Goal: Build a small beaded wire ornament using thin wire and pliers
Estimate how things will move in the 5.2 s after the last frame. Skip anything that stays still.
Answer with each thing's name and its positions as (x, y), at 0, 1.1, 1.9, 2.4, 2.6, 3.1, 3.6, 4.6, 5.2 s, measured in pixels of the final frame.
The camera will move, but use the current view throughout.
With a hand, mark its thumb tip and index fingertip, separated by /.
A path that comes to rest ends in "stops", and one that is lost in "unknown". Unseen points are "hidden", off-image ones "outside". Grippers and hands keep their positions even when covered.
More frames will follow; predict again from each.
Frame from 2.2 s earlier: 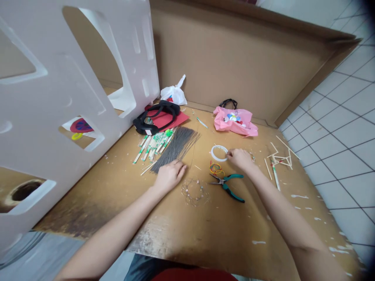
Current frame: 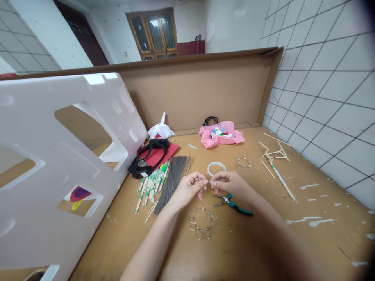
teal-handled pliers: (232, 204) (230, 200) (244, 180) (244, 180) (245, 181) (245, 185) (245, 188) (250, 190) (241, 196)
short thin wire piece: (208, 182) (200, 190) (208, 187) (211, 190) (212, 192) (211, 197) (212, 197) (206, 194) (208, 201)
left hand: (211, 182)/(207, 184) (208, 184)/(206, 187) (210, 185)/(206, 187) (212, 188)/(207, 191) (213, 190)/(209, 192) (213, 195)/(209, 196) (214, 196)/(210, 197) (206, 195)/(202, 198) (211, 198)/(204, 202)
right hand: (210, 185)/(212, 185) (241, 214)/(229, 190) (247, 178)/(246, 173) (247, 178)/(246, 172) (248, 178)/(247, 172) (247, 182)/(247, 177) (249, 184)/(248, 181) (253, 187)/(249, 179) (245, 190)/(241, 183)

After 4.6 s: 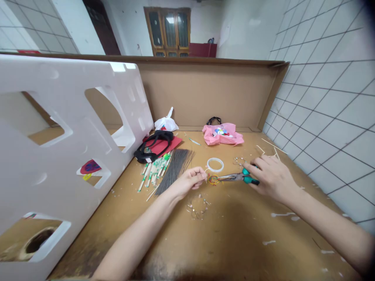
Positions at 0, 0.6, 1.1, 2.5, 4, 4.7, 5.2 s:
teal-handled pliers: (245, 176) (236, 181) (235, 182) (230, 193) (220, 182) stops
beaded wire ring ornament: (198, 206) (198, 206) (198, 206) (198, 206) (196, 198) (197, 203) (198, 204)
short thin wire piece: (207, 176) (209, 180) (210, 181) (193, 191) (192, 186) hidden hidden
left hand: (208, 175)/(203, 179) (213, 177)/(206, 181) (214, 179)/(206, 182) (194, 191)/(192, 195) (192, 185)/(190, 189) (194, 188)/(193, 189) (198, 195)/(196, 194)
right hand: (247, 174)/(245, 168) (240, 177)/(238, 171) (240, 178)/(238, 173) (226, 196)/(225, 187) (202, 189)/(200, 188) (199, 192)/(201, 194) (199, 194)/(200, 195)

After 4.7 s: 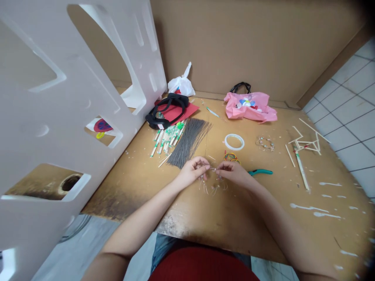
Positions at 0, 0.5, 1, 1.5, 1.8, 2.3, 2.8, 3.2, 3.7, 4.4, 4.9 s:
left hand: (212, 166)/(209, 166) (215, 174)/(211, 172) (212, 171)/(210, 170) (214, 172)/(210, 171) (213, 170)/(209, 170) (214, 171)/(210, 170) (215, 172)/(212, 171) (216, 172)/(211, 172) (217, 172)/(215, 172) (216, 178)/(216, 166) (213, 168)/(209, 169)
right hand: (215, 171)/(217, 173) (215, 172)/(215, 173) (232, 171)/(224, 163) (229, 168)/(225, 171) (227, 168)/(222, 169) (224, 169)/(219, 170) (222, 170)/(217, 171) (221, 170)/(217, 173) (220, 171)/(218, 175) (221, 172)/(219, 176) (228, 163)/(224, 160)

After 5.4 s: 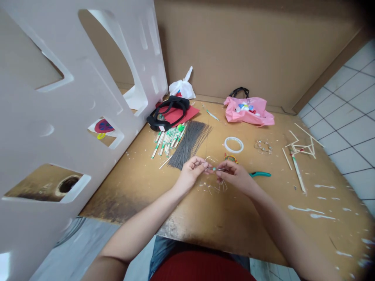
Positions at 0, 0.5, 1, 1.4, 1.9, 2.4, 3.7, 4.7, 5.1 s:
teal-handled pliers: (253, 175) (253, 175) (253, 175) (253, 175) (253, 175) (253, 175) (250, 180) (240, 175) (240, 175)
beaded wire ring ornament: (213, 176) (214, 178) (215, 182) (213, 180) (211, 185) (213, 173) (203, 174) (205, 181) (210, 175)
left hand: (209, 164)/(206, 165) (209, 165)/(207, 165) (210, 172)/(213, 173) (211, 177)/(212, 180) (211, 171)/(211, 169) (209, 165)/(208, 161) (204, 159)/(208, 161) stops
right hand: (216, 172)/(218, 171) (219, 174)/(218, 174) (222, 176)/(216, 171) (218, 177)/(209, 165) (216, 178)/(215, 179) (217, 165)/(217, 165) (250, 186)/(248, 169) (209, 163)/(212, 165) (213, 158)/(217, 162)

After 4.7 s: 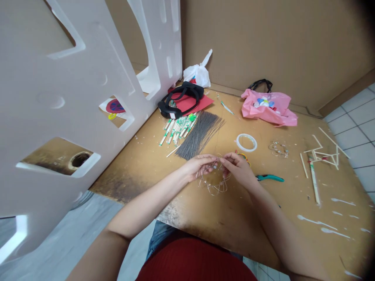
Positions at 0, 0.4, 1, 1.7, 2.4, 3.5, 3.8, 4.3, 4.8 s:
beaded wire ring ornament: (213, 177) (220, 172) (219, 167) (216, 170) (219, 170) (223, 169) (222, 171) stops
left hand: (218, 159)/(219, 160) (217, 156)/(219, 157) (215, 153)/(211, 153) (220, 162)/(218, 157) (219, 166)/(217, 163) (218, 169)/(215, 165) (219, 169)/(216, 167) stops
right hand: (220, 159)/(223, 161) (226, 155)/(228, 159) (232, 154)/(234, 156) (225, 159)/(225, 162) (226, 162)/(225, 165) (232, 162)/(229, 165) (230, 166)/(228, 167) (230, 167)/(227, 169) (227, 169)/(224, 174)

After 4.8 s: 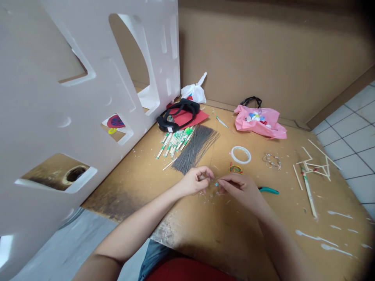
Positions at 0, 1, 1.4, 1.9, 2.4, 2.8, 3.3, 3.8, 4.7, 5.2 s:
beaded wire ring ornament: (215, 186) (216, 190) (210, 181) (211, 182) (210, 188) (210, 190) (209, 191) (210, 192) (207, 196) (207, 198)
left hand: (211, 183)/(213, 180) (217, 183)/(213, 185) (210, 168)/(208, 173) (211, 172)/(210, 178) (212, 174)/(208, 182) (213, 174)/(207, 185) (214, 175)/(207, 187) (214, 178)/(206, 190) (213, 185)/(204, 192) (214, 186)/(204, 194)
right hand: (220, 182)/(217, 187) (221, 177)/(219, 182) (215, 179)/(214, 175) (216, 180)/(218, 179) (218, 182)/(216, 181) (219, 185)/(216, 183) (218, 186)/(218, 186) (220, 189)/(216, 187) (218, 192)/(215, 193) (219, 195)/(214, 197)

